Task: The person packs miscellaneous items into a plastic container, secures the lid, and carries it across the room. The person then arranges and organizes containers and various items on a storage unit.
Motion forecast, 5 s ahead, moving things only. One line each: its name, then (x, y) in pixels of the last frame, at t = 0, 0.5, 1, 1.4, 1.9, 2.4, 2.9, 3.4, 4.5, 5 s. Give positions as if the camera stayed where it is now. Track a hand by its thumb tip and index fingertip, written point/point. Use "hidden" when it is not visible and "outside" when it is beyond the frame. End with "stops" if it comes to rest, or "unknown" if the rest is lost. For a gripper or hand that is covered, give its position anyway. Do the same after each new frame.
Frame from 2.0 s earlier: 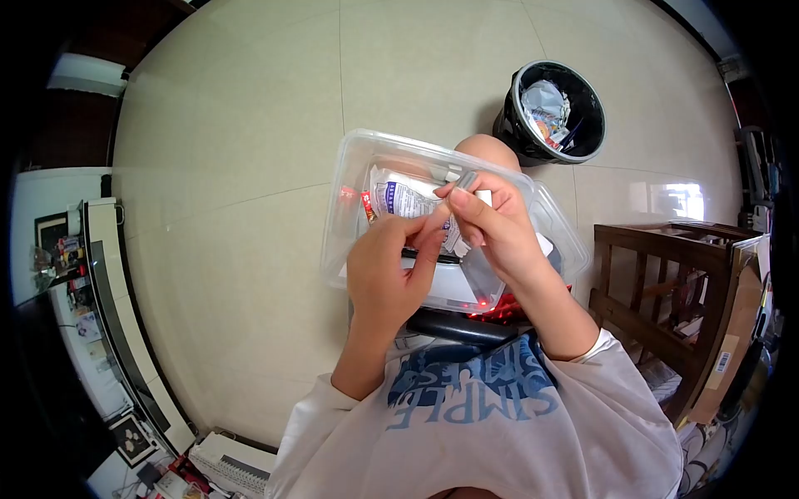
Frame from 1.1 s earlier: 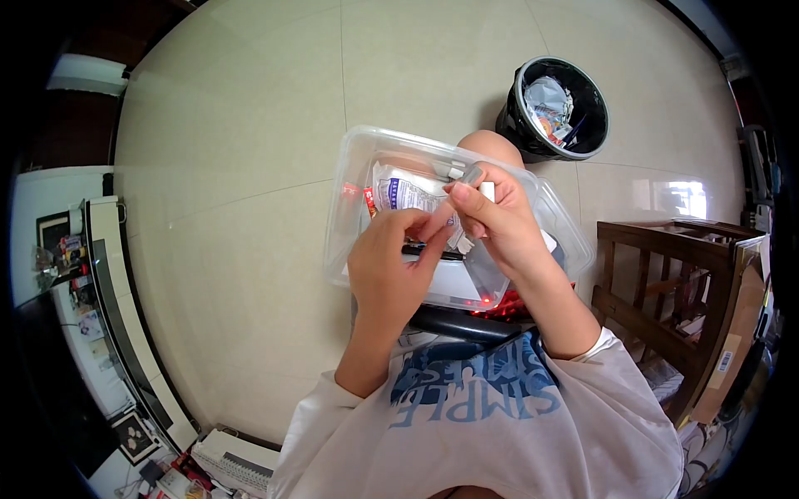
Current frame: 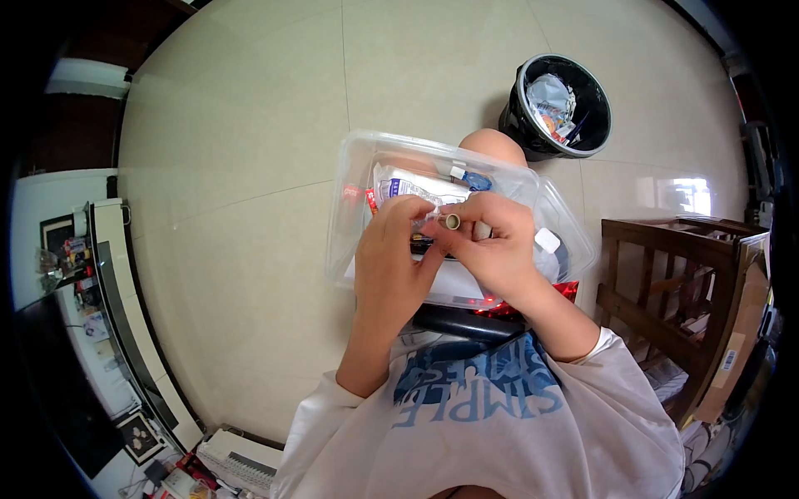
pink lip balm tube: (441, 225) (449, 211) (446, 218) (416, 211) (426, 217) (435, 208) (440, 205) (721, 194) hidden hidden
pink and white tube cap: (482, 230) (490, 221) (490, 207) (481, 185) (485, 169) (455, 187) (470, 183) (737, 190) hidden hidden
clear plastic container: (428, 217) (428, 217) (428, 217) (428, 217) (428, 217) (428, 217) (428, 217) (483, 232) (466, 237) (433, 236)
left hand: (438, 234)/(426, 203) (447, 237)/(441, 212) (432, 227)/(430, 223) (393, 217)/(413, 211) (385, 216)/(408, 217) (405, 221)/(413, 216) (411, 221)/(402, 193) (404, 235)/(405, 212) (411, 239)/(415, 229) (378, 330)/(395, 305)
right hand: (435, 227)/(447, 217) (438, 227)/(456, 227) (459, 205)/(462, 212) (496, 181)/(465, 153) (500, 167)/(485, 139) (478, 181)/(467, 163) (500, 181)/(490, 159) (748, 200)/(744, 179) (751, 341)/(750, 340) (603, 261)/(607, 259)

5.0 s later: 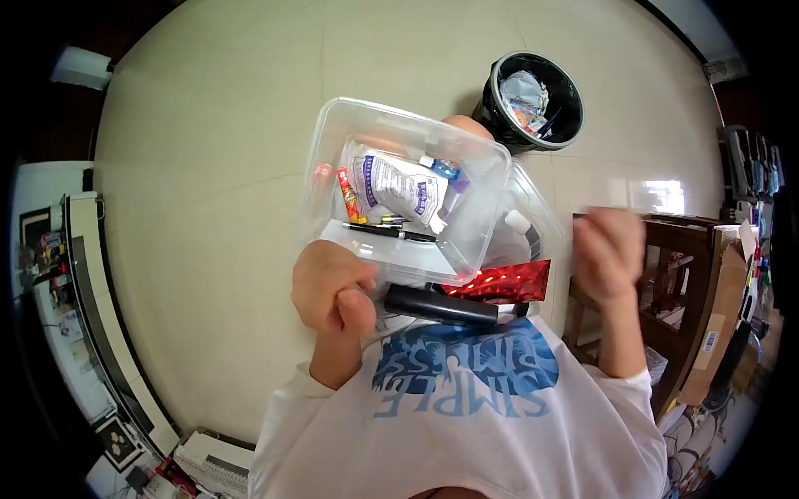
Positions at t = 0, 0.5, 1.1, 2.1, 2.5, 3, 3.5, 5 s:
white and purple plastic packet: (397, 187) (383, 167) (408, 129) (366, 176) (366, 176) (366, 176) (366, 176) (355, 174)
blue tag with white characters: hidden hidden (425, 187) hidden hidden (449, 164) (555, 85) hidden
left hand: (350, 290)/(367, 268) (369, 234)/(373, 231) (367, 227)/(368, 231) (387, 245)/(384, 242) (376, 242)/(374, 239) (373, 242)/(372, 239) (370, 244)/(372, 241) (382, 239)/(380, 233)
right hand: (577, 230)/(581, 226) (425, 171)/(388, 146) (455, 128)/(430, 99) (431, 194)/(428, 197) (427, 192)/(421, 190) (470, 151)/(465, 162) (569, 83)/(568, 86) (387, 217)/(351, 185)

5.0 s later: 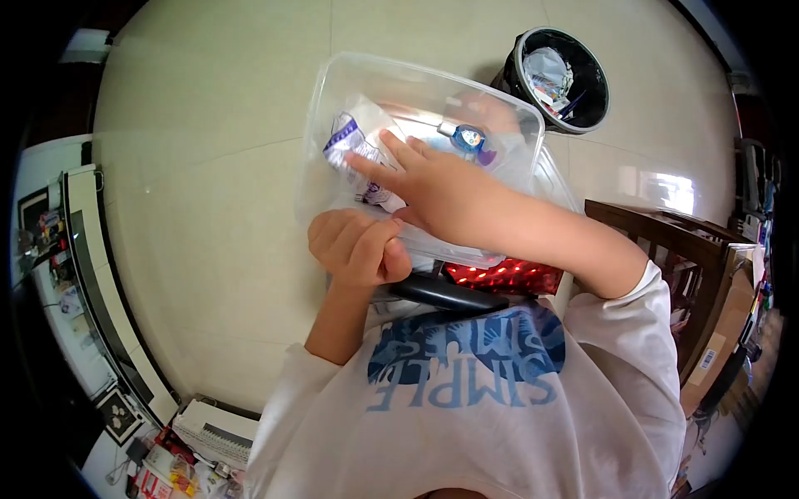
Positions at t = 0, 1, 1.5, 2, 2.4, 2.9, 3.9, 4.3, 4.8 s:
white and purple plastic packet: (365, 150) (394, 120) stops
shiny red pouch: (504, 277) (508, 273) (575, 299) (420, 176) (420, 172) (415, 169) (449, 138) stops
black glasses case: (449, 294) (449, 294) (449, 294) (449, 294) (449, 294) (449, 294) (485, 340) (412, 171) (427, 188)
right hand: (398, 200)/(360, 163) (555, 274)/(557, 246) (611, 319)/(619, 281) (467, 202)/(473, 155) (451, 174)/(447, 128) (467, 167)/(457, 149) (526, 373)/(472, 296) (445, 210)/(417, 134) (602, 138)/(607, 114)

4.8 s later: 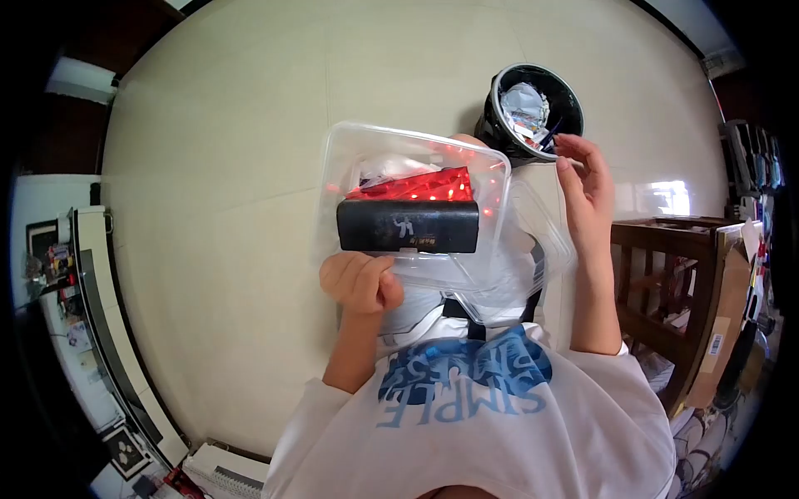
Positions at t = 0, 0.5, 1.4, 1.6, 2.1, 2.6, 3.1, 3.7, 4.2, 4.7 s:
clear plastic container: (413, 206) (416, 209) (420, 228) (417, 228) (409, 215) (435, 203) (464, 212) (470, 214) (473, 216) (467, 213)
clear plastic lid with label: (518, 237) (586, 236) (429, 227) (424, 222) (426, 205) (457, 200) (456, 201) (461, 205) (465, 207) (449, 191)
white and blue eye patch packet: hidden hidden hidden (752, 281) (752, 281) (752, 281) (756, 280) (751, 274) (740, 200) (604, 193)
left hand: (385, 266)/(385, 264) (385, 247)/(385, 251) (313, 247)/(300, 209) (315, 225)/(311, 194) (320, 210)/(315, 184) (349, 210)/(342, 188) (391, 255)/(362, 201) (405, 295)/(413, 242) (404, 297)/(416, 256) (387, 281)/(394, 252)
right hand: (558, 160)/(562, 138) (647, 223)/(640, 208) (499, 242)/(495, 237) (517, 247)/(502, 230) (482, 241)/(500, 194) (516, 215)/(531, 165) (746, 266)/(762, 260) (757, 288)/(759, 285) (765, 244)/(763, 234) (648, 214)/(641, 198)

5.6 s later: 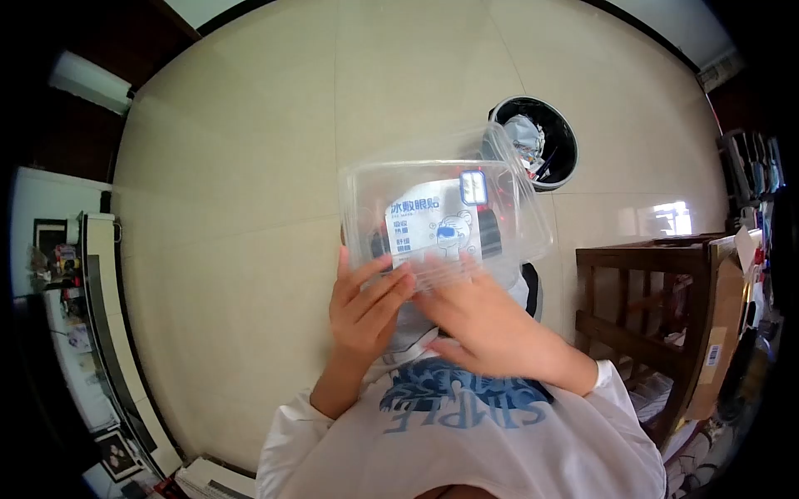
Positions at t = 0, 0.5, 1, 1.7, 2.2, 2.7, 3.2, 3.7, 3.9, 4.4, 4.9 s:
clear plastic lid with label: (447, 206) (433, 229) stops
left hand: (392, 283)/(399, 276) (394, 304)/(397, 299) (348, 202)/(354, 208) (354, 195)/(355, 213) (359, 158)/(363, 177) (360, 160)/(356, 183) (398, 166)/(398, 170) (371, 170)/(375, 171) (334, 249)/(335, 254) (371, 301)/(370, 302) (374, 306)/(372, 306)
right hand: (423, 334)/(416, 287) (514, 245)/(530, 198) (524, 223)/(524, 205) (508, 211)/(507, 204) (497, 158)/(493, 168) (485, 157)/(483, 157) (410, 164)/(425, 167) (433, 169)/(439, 153) (532, 210)/(543, 208) (507, 275)/(506, 263) (493, 300)/(501, 243)

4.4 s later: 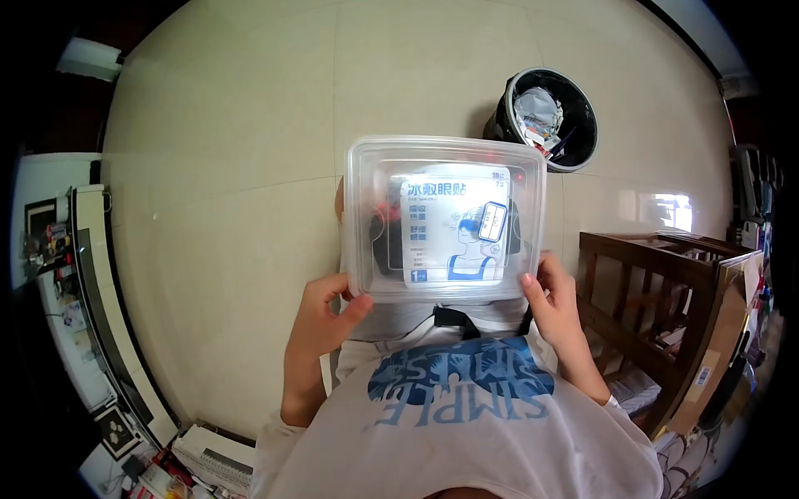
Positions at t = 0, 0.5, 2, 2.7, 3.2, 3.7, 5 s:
clear plastic container: (444, 221) (445, 225) (450, 212) (450, 212) (450, 212) (450, 212) (447, 251)
clear plastic lid with label: (444, 220) (445, 224) (516, 189) (322, 170) (400, 212) (434, 221) (443, 268)
white and blue eye patch packet: (454, 226) (454, 226) (455, 240) (450, 220) (743, 278) hidden hidden
left hand: (370, 299)/(368, 297) (373, 305)/(371, 300) (420, 308)/(384, 241) (264, 274)/(256, 240) (300, 259)/(290, 231) (344, 263)/(328, 231) (351, 239)/(345, 237)
right hand: (522, 277)/(520, 261) (507, 310)/(523, 248) (517, 292)/(519, 292) (465, 252)/(490, 180) (747, 297)/(748, 304) (752, 296)/(763, 288) (543, 210)/(541, 207)

